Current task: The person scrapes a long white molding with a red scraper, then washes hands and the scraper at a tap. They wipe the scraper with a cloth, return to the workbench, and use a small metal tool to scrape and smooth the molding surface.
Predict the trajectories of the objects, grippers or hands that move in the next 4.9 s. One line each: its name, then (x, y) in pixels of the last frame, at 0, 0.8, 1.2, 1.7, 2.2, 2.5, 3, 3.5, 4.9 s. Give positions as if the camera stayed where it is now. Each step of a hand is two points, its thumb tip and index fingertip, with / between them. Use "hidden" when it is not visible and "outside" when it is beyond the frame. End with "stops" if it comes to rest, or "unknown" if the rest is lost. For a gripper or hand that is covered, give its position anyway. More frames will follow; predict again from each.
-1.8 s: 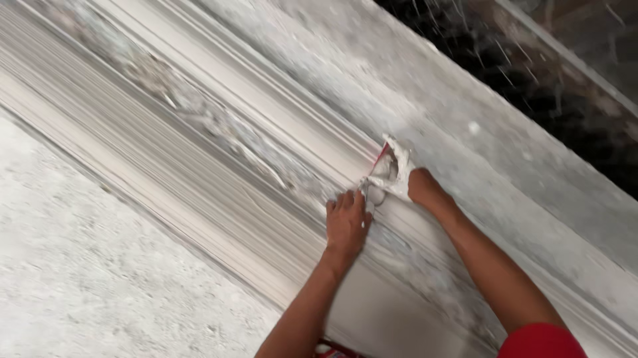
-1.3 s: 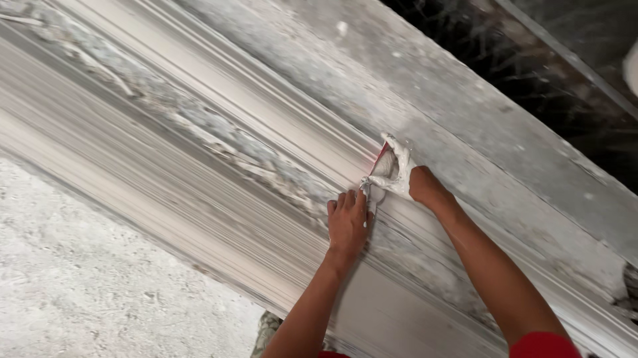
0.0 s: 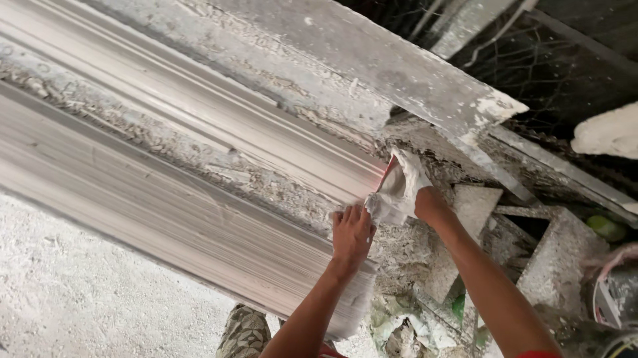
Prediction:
red plastic scraper: (385, 179) (426, 219) (405, 214) (406, 206) (440, 225) (495, 272) outside (525, 341) outside
left hand: (371, 225)/(367, 207) (415, 241)/(413, 231) (387, 241)/(384, 235) (378, 238)/(374, 233) (411, 258)/(395, 227) (448, 288)/(450, 265) outside outside/(487, 357) outside
right hand: (382, 195)/(396, 149) (428, 204)/(435, 198) (460, 203)/(454, 205) (604, 217)/(569, 226) (567, 291)/(548, 296) (547, 349)/(533, 344) outside (547, 351)/(554, 335) outside

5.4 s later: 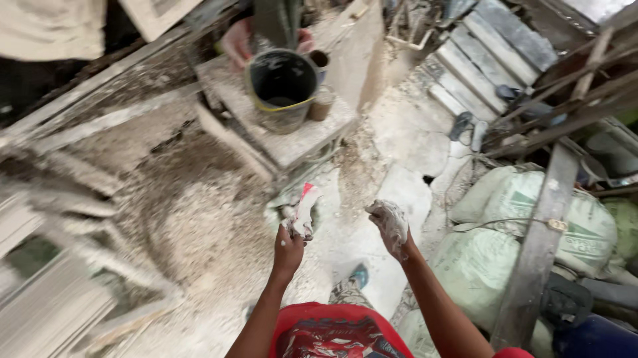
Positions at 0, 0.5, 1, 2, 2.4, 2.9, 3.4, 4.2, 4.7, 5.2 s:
red plastic scraper: (306, 207) (427, 173) (458, 122) (502, 6) outside outside (537, 2) (457, 75) (417, 91) (404, 96)
left hand: (299, 228)/(298, 219) (419, 189)/(419, 185) (455, 130)/(453, 127) (505, 10)/(500, 12) outside outside outside/(546, 9) (472, 71)/(467, 85) (425, 92)/(417, 99) (404, 100)/(396, 105)
right hand: (393, 221)/(378, 201) (511, 190)/(497, 181) (537, 129)/(532, 126) outside outside outside outside (458, 40)/(452, 45) (416, 63)/(410, 66) (395, 72)/(388, 75)

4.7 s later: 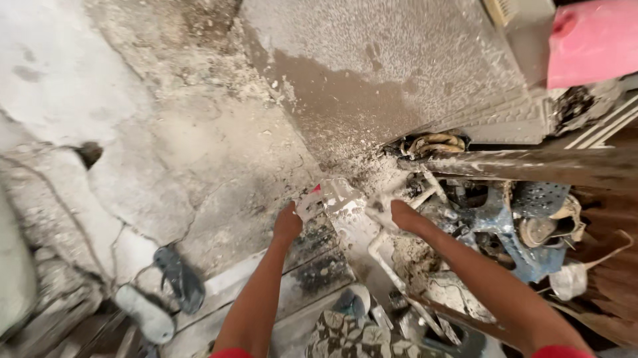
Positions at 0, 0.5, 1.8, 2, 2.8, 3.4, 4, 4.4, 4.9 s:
red plastic scraper: (311, 199) (316, 176) stops
left hand: (299, 209)/(295, 192) (304, 166)/(299, 148) (374, 163)/(376, 157) (385, 165)/(387, 164) (392, 172)/(394, 172) (401, 170)/(400, 171) (396, 169)/(396, 167) (388, 195)/(383, 180) (395, 169)/(391, 179)
right hand: (369, 213)/(371, 208) (364, 160)/(366, 153) (366, 187)/(364, 184) (369, 177)/(364, 177) (378, 159)/(367, 171) (384, 175)/(376, 175) (374, 177)/(385, 175) (383, 152)/(373, 161) (383, 168)/(369, 173)

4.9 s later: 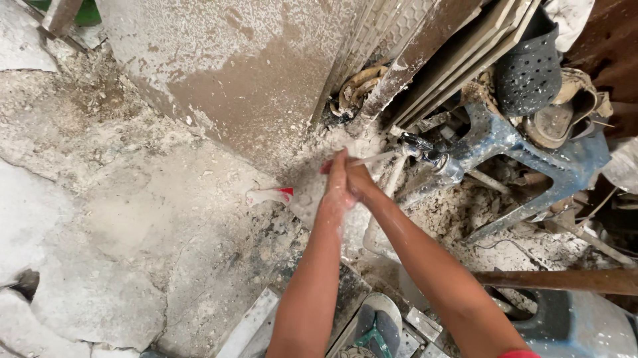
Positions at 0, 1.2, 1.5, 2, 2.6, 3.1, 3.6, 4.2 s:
left hand: (345, 147)/(351, 162) (347, 175)/(345, 170) (382, 161)/(377, 159) (342, 125)/(347, 136) (339, 155)/(353, 153) (380, 188)/(352, 178) (363, 156)/(362, 158) (374, 174)/(356, 155)
right hand: (332, 154)/(323, 167) (329, 132)/(323, 138) (325, 138)/(323, 139) (314, 213)/(350, 183) (331, 162)/(326, 168) (340, 145)/(342, 154) (349, 173)/(343, 154) (345, 197)/(339, 169)

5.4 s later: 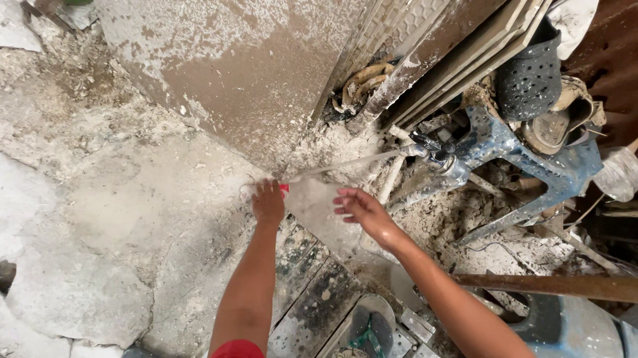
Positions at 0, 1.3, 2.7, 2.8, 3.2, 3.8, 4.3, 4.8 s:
red plastic scraper: (279, 188) (325, 172) (337, 178) (333, 185) (338, 181) (334, 186) stops
left hand: (278, 198)/(275, 177) (329, 164)/(323, 156) (319, 158)/(328, 161) (322, 162)/(332, 163) (335, 165)/(344, 170) (339, 166)/(345, 162) (329, 150)/(337, 151) (334, 152)/(339, 155)
right hand: (346, 200)/(338, 193) (330, 219)/(319, 224) (336, 184)/(335, 187) (336, 185)/(336, 189) (340, 175)/(339, 180) (342, 188)/(337, 192) (338, 190)/(336, 196) (338, 197)/(336, 203)

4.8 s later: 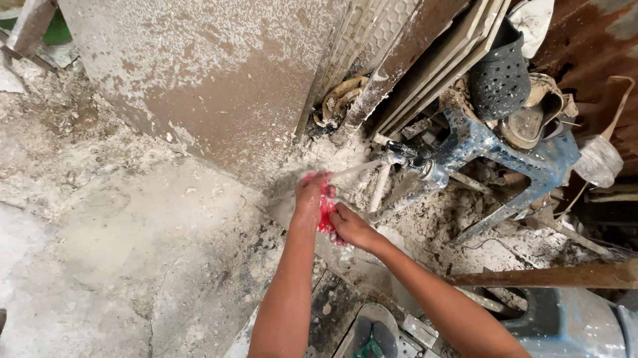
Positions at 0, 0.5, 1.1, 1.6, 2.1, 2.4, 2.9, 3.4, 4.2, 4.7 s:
red plastic scraper: (325, 204) (331, 204) (333, 216) (340, 223) (352, 218) (345, 202) (335, 177) (348, 166) (320, 209) (300, 241)
left hand: (323, 169)/(329, 171) (320, 170)/(323, 169) (315, 168)/(319, 164) (318, 167)/(318, 159) (344, 164)/(353, 171) (363, 188)/(343, 170) (309, 181)/(326, 191) (345, 171)/(333, 147) (393, 152)/(394, 148) (345, 181)/(317, 157)
right hand: (332, 213)/(331, 218) (333, 207)/(326, 202) (330, 195)/(322, 196) (329, 169)/(318, 176) (339, 159)/(323, 160) (338, 144)/(334, 152) (347, 146)/(333, 164) (338, 164)/(325, 169) (353, 166)/(342, 169) (339, 181)/(324, 188)

